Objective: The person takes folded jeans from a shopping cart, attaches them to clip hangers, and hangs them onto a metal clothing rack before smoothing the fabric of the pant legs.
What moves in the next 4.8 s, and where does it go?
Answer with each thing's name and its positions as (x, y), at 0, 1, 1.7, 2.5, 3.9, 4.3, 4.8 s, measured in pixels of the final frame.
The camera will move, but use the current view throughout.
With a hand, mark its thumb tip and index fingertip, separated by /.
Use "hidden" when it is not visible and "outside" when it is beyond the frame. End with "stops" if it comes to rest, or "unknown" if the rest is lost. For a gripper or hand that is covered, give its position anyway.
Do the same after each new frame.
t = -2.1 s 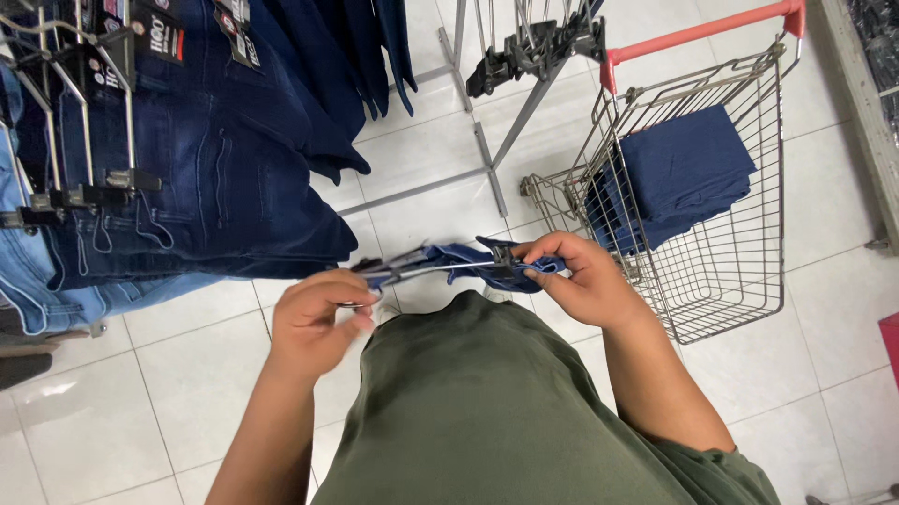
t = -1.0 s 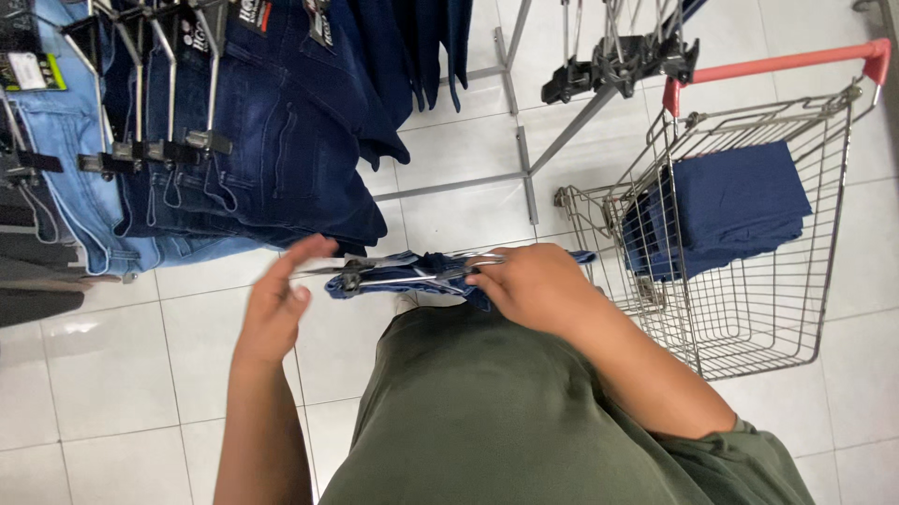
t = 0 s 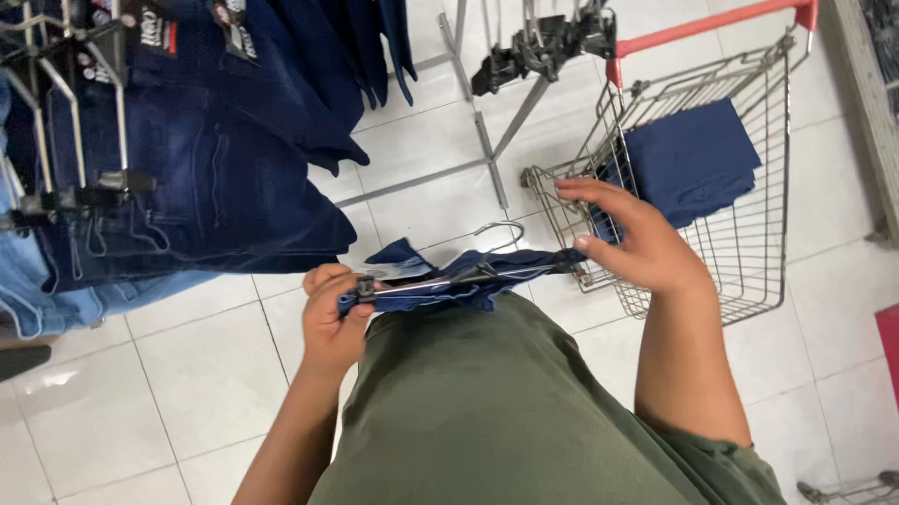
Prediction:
blue jeans: (449, 281) (380, 232) (319, 134) (351, 135) (338, 151) (435, 148) (448, 153)
metal clip hanger: (475, 274) (374, 176) (296, 15) (351, 37) hidden hidden hidden
left hand: (373, 308)/(378, 286) (290, 262)/(273, 230) (311, 447)/(311, 452) (385, 264)/(356, 221) (401, 230)/(402, 210) (427, 241)/(410, 224) (403, 235)/(403, 247)
right hand: (575, 241)/(563, 198) (467, 231)/(458, 213) (384, 88)/(381, 72) (356, 179)/(365, 132) (392, 244)/(397, 201) (415, 220)/(404, 205) (459, 177)/(456, 167)

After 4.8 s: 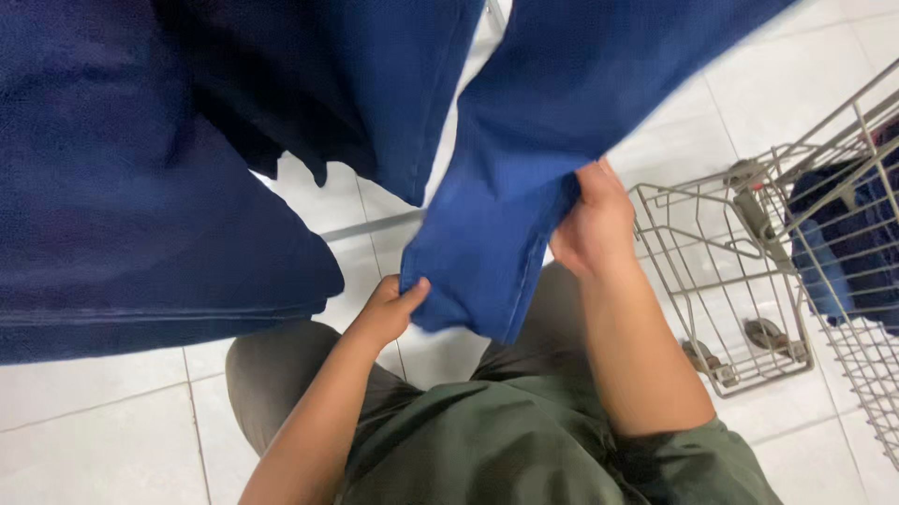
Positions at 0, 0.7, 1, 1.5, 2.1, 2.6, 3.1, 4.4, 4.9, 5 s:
blue jeans: (541, 105) (532, 111) (520, 110) (490, 104) (530, 96) (554, 60) (539, 42) (484, 103) (513, 101) (510, 101)
left hand: (428, 280)/(427, 304) (384, 250)/(437, 248) (363, 245)/(400, 229) (369, 261)/(406, 236) (420, 258)/(413, 254) (405, 296)/(402, 275) (398, 282)/(389, 253) (346, 265)/(374, 237) (367, 276)/(406, 254) (362, 276)/(396, 258)
right hand: (572, 150)/(564, 128) (433, 347)/(418, 314) (477, 299)/(492, 244) (471, 295)/(506, 248) (419, 307)/(396, 286) (398, 75)/(448, 25) (459, 134)/(440, 128) (422, 251)/(431, 197) (419, 286)/(402, 248) (444, 242)/(444, 205)

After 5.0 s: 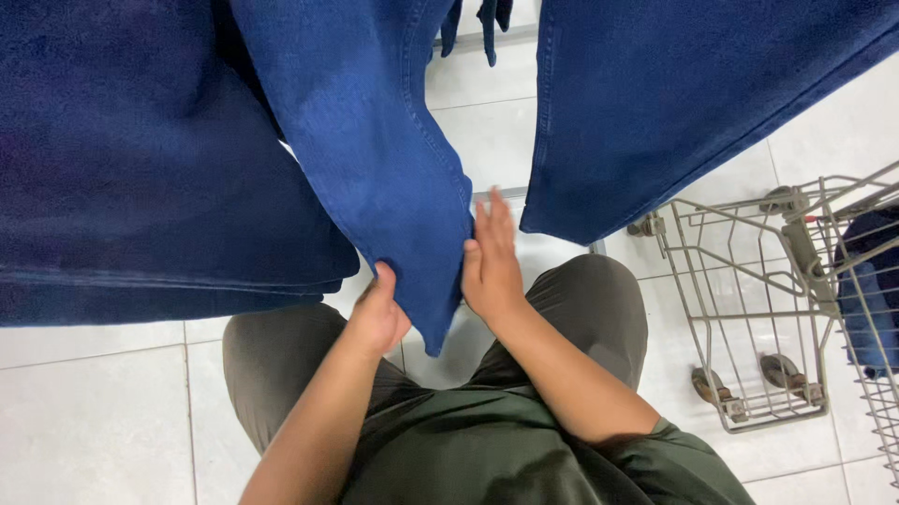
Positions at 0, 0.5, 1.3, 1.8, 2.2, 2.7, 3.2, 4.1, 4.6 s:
blue jeans: (562, 98) (515, 118) (535, 124) (530, 107) (546, 85) (554, 104) (530, 106) (543, 102) (531, 85)
left hand: (380, 264)/(417, 250) (347, 257)/(398, 236) (382, 261)/(431, 268) (386, 279)/(430, 264) (396, 280)/(423, 273) (456, 314)/(404, 237) (361, 276)/(391, 241) (402, 262)/(358, 228) (478, 326)/(467, 246)
right hand: (471, 240)/(476, 201) (481, 257)/(462, 228) (449, 304)/(426, 263) (475, 262)/(475, 225) (488, 247)/(500, 207) (427, 321)/(421, 238) (469, 271)/(474, 227) (587, 199)/(692, 180) (475, 320)/(444, 265)

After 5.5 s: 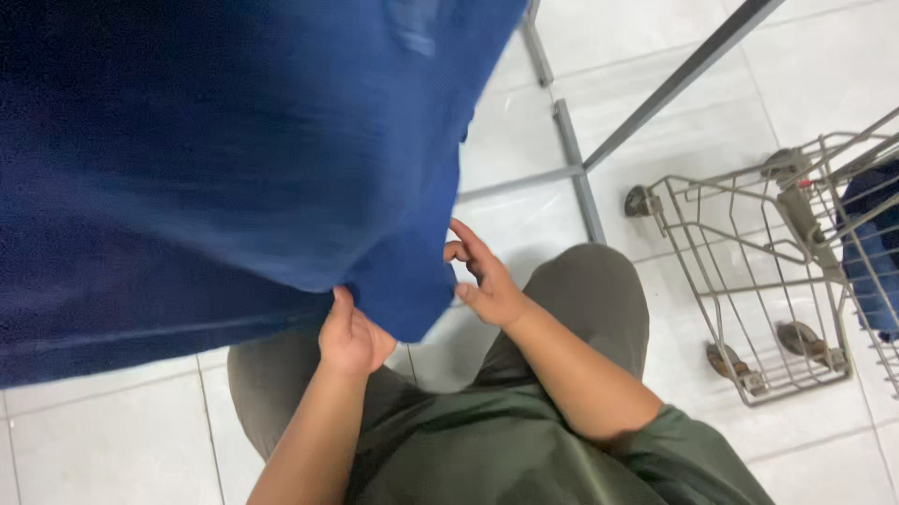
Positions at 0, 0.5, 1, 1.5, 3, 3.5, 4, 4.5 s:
blue jeans: (337, 140) (287, 158) (275, 139) (276, 128) hidden hidden hidden hidden
left hand: (338, 285)/(381, 255) (440, 311)/(436, 294) (354, 261)/(392, 237) (370, 296)/(413, 268) unknown
right hand: (458, 290)/(455, 219) (446, 262)/(466, 208) (435, 287)/(434, 236) (467, 239)/(458, 232) unknown

